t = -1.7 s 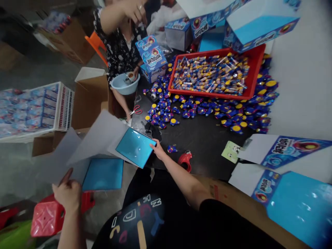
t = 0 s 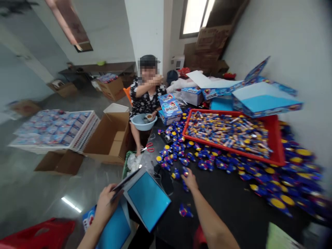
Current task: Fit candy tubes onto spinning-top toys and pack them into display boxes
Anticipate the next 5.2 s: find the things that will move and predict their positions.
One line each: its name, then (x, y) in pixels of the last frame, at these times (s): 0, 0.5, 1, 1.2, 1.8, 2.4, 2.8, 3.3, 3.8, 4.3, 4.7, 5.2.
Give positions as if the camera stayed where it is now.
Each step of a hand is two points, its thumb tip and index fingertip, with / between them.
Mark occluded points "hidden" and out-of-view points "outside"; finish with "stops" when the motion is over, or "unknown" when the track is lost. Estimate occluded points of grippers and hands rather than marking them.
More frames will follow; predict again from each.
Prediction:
blue cardboard display box with white lid: (110, 225) (110, 223) (118, 216) (120, 214) (118, 212) (113, 222) (113, 225) (118, 220) (123, 212) (122, 216) (130, 226) (127, 231)
handful of blue spinning tops: (183, 176) (180, 152) (139, 185) (139, 185) (139, 185) (139, 185) (139, 185) (139, 185) hidden hidden hidden hidden
handful of blue spinning tops: hidden hidden (169, 162) (169, 162) (166, 160) (165, 187) (156, 189) (146, 188) (149, 186) (149, 186) (149, 186) hidden
handful of blue spinning tops: hidden hidden hidden hidden hidden hidden hidden (163, 154) (163, 154) (171, 162) (174, 167) (155, 187)
left hand: (122, 191)/(121, 193) (121, 188)/(119, 190) (123, 186)/(119, 184) (124, 185)/(119, 184) (124, 185)/(120, 185) (122, 186)/(120, 186) (121, 186)/(119, 187) (122, 184)/(119, 186) (123, 182)/(121, 185) (124, 179)/(121, 182) (124, 182)/(121, 184) (125, 184)/(122, 187)
right hand: (183, 167)/(186, 166) (182, 150)/(170, 155) (152, 179)/(156, 172) (167, 166)/(170, 161) (166, 168)/(169, 163) (162, 182)/(162, 183) (153, 185)/(154, 186) (145, 189)/(148, 182) (158, 157)/(159, 152) (167, 165)/(168, 159) (170, 164)/(172, 161) (152, 189)/(153, 179)

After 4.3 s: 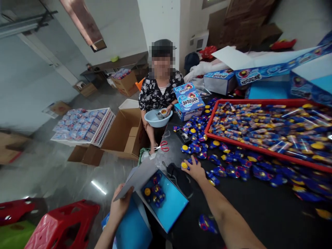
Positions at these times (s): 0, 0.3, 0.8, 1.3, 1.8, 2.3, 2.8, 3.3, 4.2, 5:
blue cardboard display box with white lid: (130, 227) (139, 240) (135, 246) (136, 237) (139, 226) (139, 230) (137, 244) (140, 236) (136, 243) (140, 228)
handful of blue spinning tops: (188, 165) (192, 171) (168, 193) (171, 193) (171, 193) (171, 193) hidden hidden hidden hidden
handful of blue spinning tops: hidden hidden hidden hidden (219, 171) (210, 179) (203, 185) (203, 185) (193, 177) hidden
left hand: (132, 185)/(130, 187) (132, 188)/(130, 188) (133, 191)/(131, 193) (133, 190)/(131, 192) (133, 189)/(131, 187) (135, 191)/(133, 193) (135, 188)/(132, 184) (137, 186)/(132, 179) (135, 189)/(134, 184) (132, 189)/(130, 186)
right hand: (183, 168)/(184, 160) (186, 167)/(190, 163) (165, 195)/(166, 183) (195, 174)/(208, 168) (203, 170)/(207, 164) (203, 173)/(207, 170) unknown

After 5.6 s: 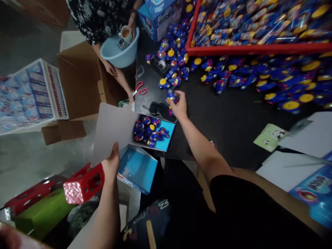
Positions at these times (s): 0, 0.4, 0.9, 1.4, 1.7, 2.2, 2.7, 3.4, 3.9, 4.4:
blue cardboard display box with white lid: (136, 168) (135, 171) (138, 165) (139, 160) (137, 161) (135, 176) (136, 183) (137, 168) (140, 172) (137, 181)
handful of blue spinning tops: (172, 99) (159, 128) (158, 129) hidden hidden hidden hidden hidden hidden hidden
handful of blue spinning tops: (167, 83) (167, 83) (167, 83) (168, 78) (173, 88) (171, 110) (146, 139) hidden hidden hidden
handful of blue spinning tops: hidden hidden hidden hidden hidden (193, 80) (193, 80) (193, 80) (186, 81) (151, 127)
left hand: (116, 144)/(111, 140) (116, 143)/(110, 139) (116, 142)/(109, 140) (114, 142)/(106, 142) (115, 141)/(109, 140) (114, 144)/(111, 140) (121, 148)/(119, 144) (121, 149)/(119, 145) (122, 146)/(121, 143) (120, 149)/(120, 146)
right hand: (169, 102)/(172, 95) (156, 128)/(156, 126) (149, 118)/(150, 113) (157, 81)/(172, 69) (164, 94)/(172, 88) (170, 120)/(171, 111) (144, 146)/(142, 135) (182, 91)/(187, 83) (177, 89)/(181, 83) (150, 132)/(151, 134)

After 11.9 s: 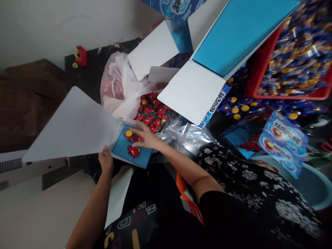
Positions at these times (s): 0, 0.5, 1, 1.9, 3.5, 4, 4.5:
handful of red spinning tops: hidden (151, 122) (158, 115) (122, 144) (118, 144) hidden hidden
handful of red spinning tops: hidden hidden (154, 103) (155, 105) (134, 140) hidden hidden
handful of red spinning tops: hidden hidden hidden hidden (143, 116) (154, 117) (143, 130)
right hand: (136, 142)/(133, 127) (146, 126)/(144, 117) (154, 121)/(156, 111) (148, 105)/(160, 102) (136, 122)/(138, 111) (152, 115)/(150, 113) (140, 124)/(143, 115)

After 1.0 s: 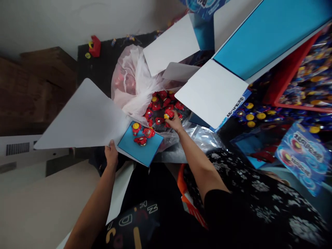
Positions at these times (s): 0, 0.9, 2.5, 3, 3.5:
handful of red spinning tops: (169, 114) (129, 139) (124, 139) hidden hidden
handful of red spinning tops: (166, 101) (165, 103) (141, 137) hidden hidden
handful of red spinning tops: hidden hidden (152, 113) (164, 115) (153, 128)
right hand: (164, 119)/(167, 109) (158, 103)/(171, 100) (144, 118)/(147, 107) (163, 113)/(161, 110) (151, 121)/(154, 112)

